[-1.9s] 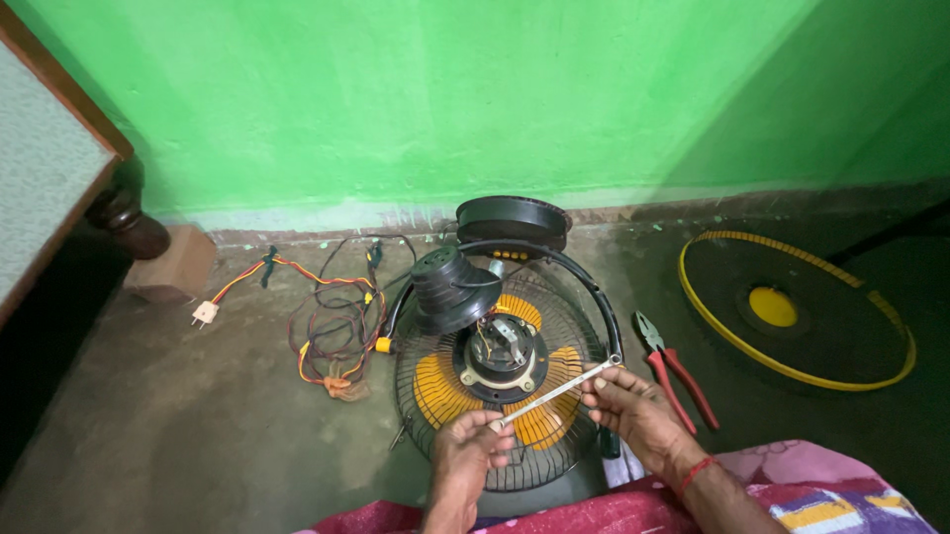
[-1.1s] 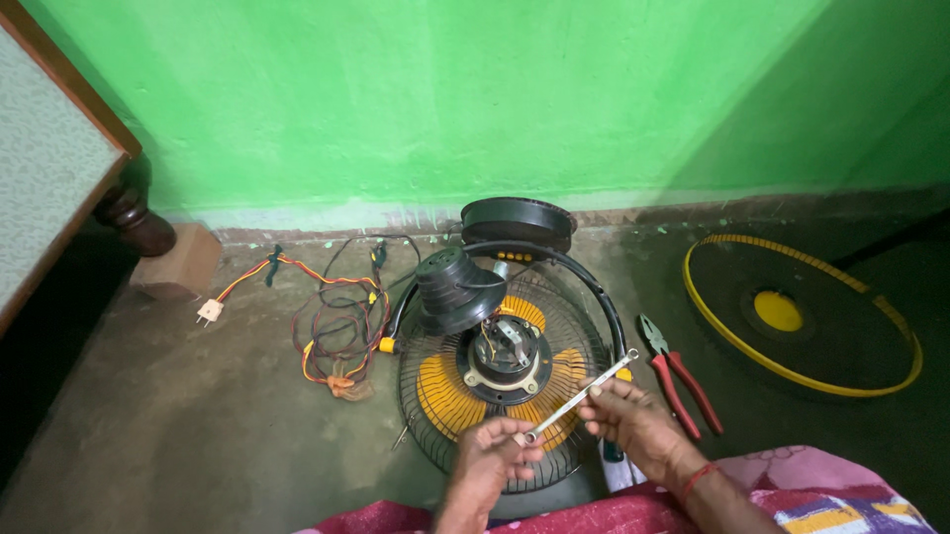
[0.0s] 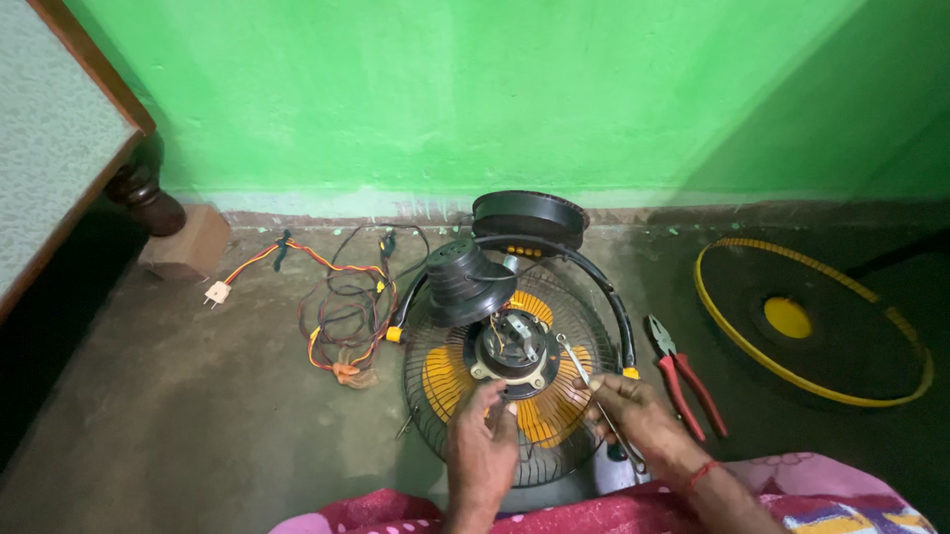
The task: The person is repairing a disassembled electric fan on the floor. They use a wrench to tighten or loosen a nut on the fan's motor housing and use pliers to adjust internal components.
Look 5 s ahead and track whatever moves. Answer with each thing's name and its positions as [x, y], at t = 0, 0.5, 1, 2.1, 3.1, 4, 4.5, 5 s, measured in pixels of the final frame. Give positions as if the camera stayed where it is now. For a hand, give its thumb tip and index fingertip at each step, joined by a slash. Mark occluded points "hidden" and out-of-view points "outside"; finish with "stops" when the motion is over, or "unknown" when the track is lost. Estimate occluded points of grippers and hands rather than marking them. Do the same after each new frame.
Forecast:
silver ring wrench: [600, 403] [570, 379] [551, 380] [549, 379] [590, 325] [563, 381] [550, 382] [589, 348]
left hand: [508, 415]/[501, 391] [521, 423]/[507, 357] stops
right hand: [592, 388]/[577, 392] [560, 357]/[550, 369] [548, 360]/[538, 366] [542, 360]/[535, 367] [604, 329]/[589, 314] [560, 374]/[556, 377] [548, 368]/[542, 374] [600, 352]/[590, 348]

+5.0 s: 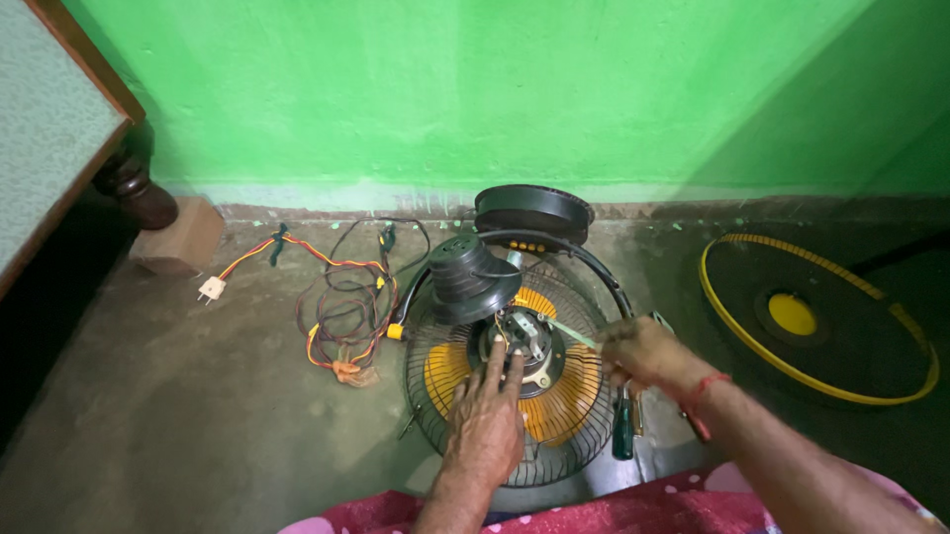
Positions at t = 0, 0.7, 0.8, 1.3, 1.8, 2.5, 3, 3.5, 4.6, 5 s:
silver ring wrench: [597, 346] [597, 372] [589, 374] [570, 387] stops
left hand: [512, 415]/[513, 351] [519, 415]/[512, 352] [519, 417]/[511, 353] [518, 416]/[513, 352] [526, 418]/[513, 350] [521, 433]/[511, 362] [527, 435]/[515, 360] [523, 427]/[511, 355] [522, 412]/[512, 354] [524, 413]/[514, 353]
right hand: [607, 349]/[596, 345] [595, 379]/[592, 383] [584, 379]/[585, 384] [578, 381]/[577, 378] [555, 317]/[560, 312] [553, 320]/[560, 321] [547, 311]/[554, 311] stops

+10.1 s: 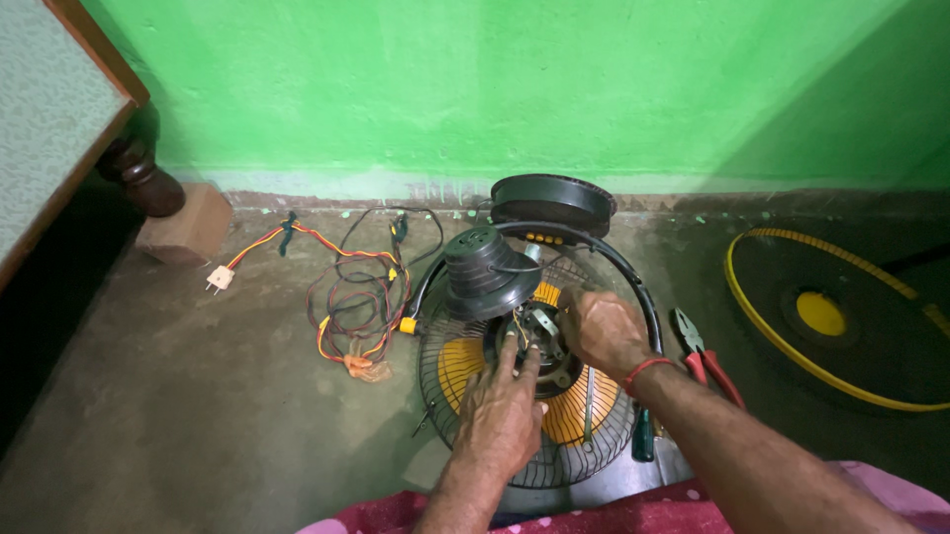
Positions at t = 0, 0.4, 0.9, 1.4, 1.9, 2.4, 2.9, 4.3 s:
left hand: [542, 410]/[529, 348] [542, 410]/[530, 347] [543, 411]/[530, 347] [542, 411]/[530, 348] [544, 410]/[529, 346] [541, 411]/[530, 348] [542, 413]/[529, 349] [601, 423]/[603, 376]
right hand: [564, 312]/[570, 307] [563, 311]/[568, 308] [572, 316]/[571, 304] [563, 311]/[566, 307] [565, 316]/[571, 308] [566, 312]/[569, 307] [576, 307]/[569, 297] [683, 382]/[683, 378]

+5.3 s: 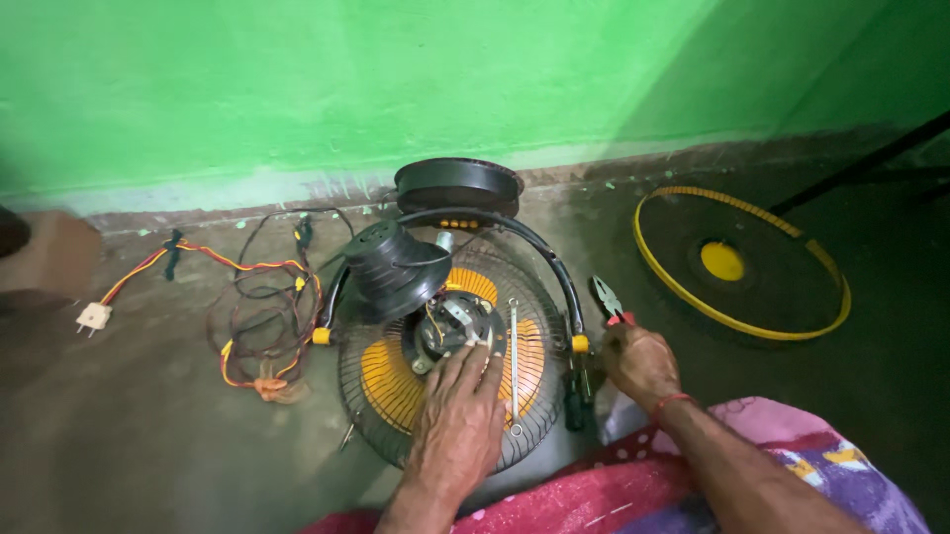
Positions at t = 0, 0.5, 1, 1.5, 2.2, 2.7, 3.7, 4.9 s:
silver ring wrench: [514, 366] [514, 366] [515, 366] [517, 367] [422, 364] [396, 362] [388, 347] [437, 371]
left hand: [505, 405]/[494, 356] [482, 396]/[459, 347] [474, 401]/[449, 346] [467, 392]/[440, 343] [417, 362]/[423, 369] [400, 353]/[402, 357] [391, 349]/[397, 342] [432, 368]/[435, 338]
right hand: [605, 347]/[605, 338] [515, 374]/[522, 370] [509, 367]/[532, 366] [523, 377]/[522, 379] [448, 395]/[453, 394] [462, 341]/[445, 302] [465, 346]/[457, 320] [444, 365]/[454, 322]

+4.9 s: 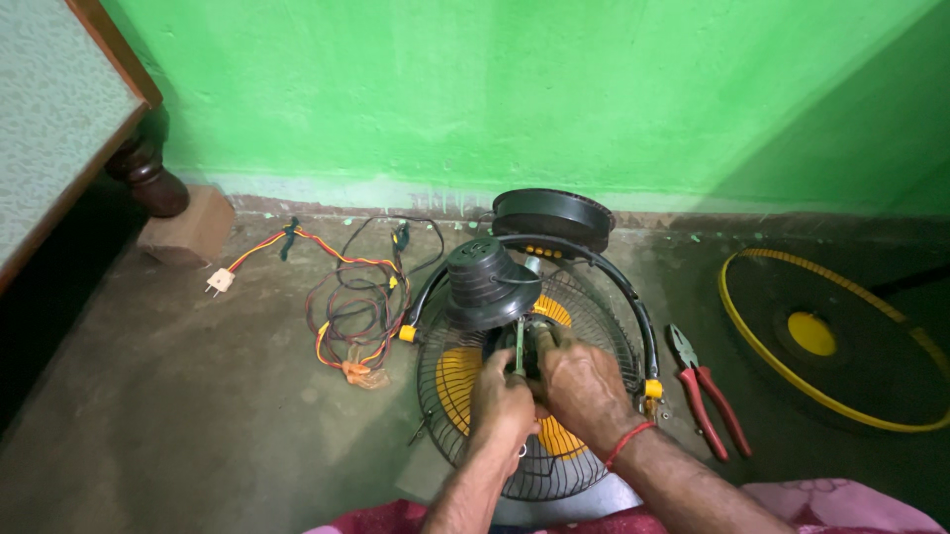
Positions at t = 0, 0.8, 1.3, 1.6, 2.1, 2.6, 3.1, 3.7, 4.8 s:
silver ring wrench: [520, 383] [523, 375] [583, 383] [598, 420] [602, 419] [602, 421] [601, 423] [600, 426] [583, 382]
black plastic motor cover: [490, 283] [490, 283] [490, 283] [482, 281] [510, 237] [527, 233] [502, 243] [497, 261] [497, 261]
left hand: [517, 378]/[521, 352] [522, 372]/[531, 364] [474, 336]/[461, 330] [442, 327]/[446, 323] [497, 265]/[494, 265] [516, 268]/[513, 270] [482, 274]/[481, 276] [508, 341]/[496, 323] [533, 387]/[502, 333]
right hand: [531, 377]/[545, 339] [545, 363]/[547, 359] [589, 365]/[574, 370] [601, 402]/[588, 407] [606, 404]/[593, 414] [601, 409]/[592, 413] [602, 409]/[593, 417] [601, 405]/[588, 414] [576, 366]/[564, 370]

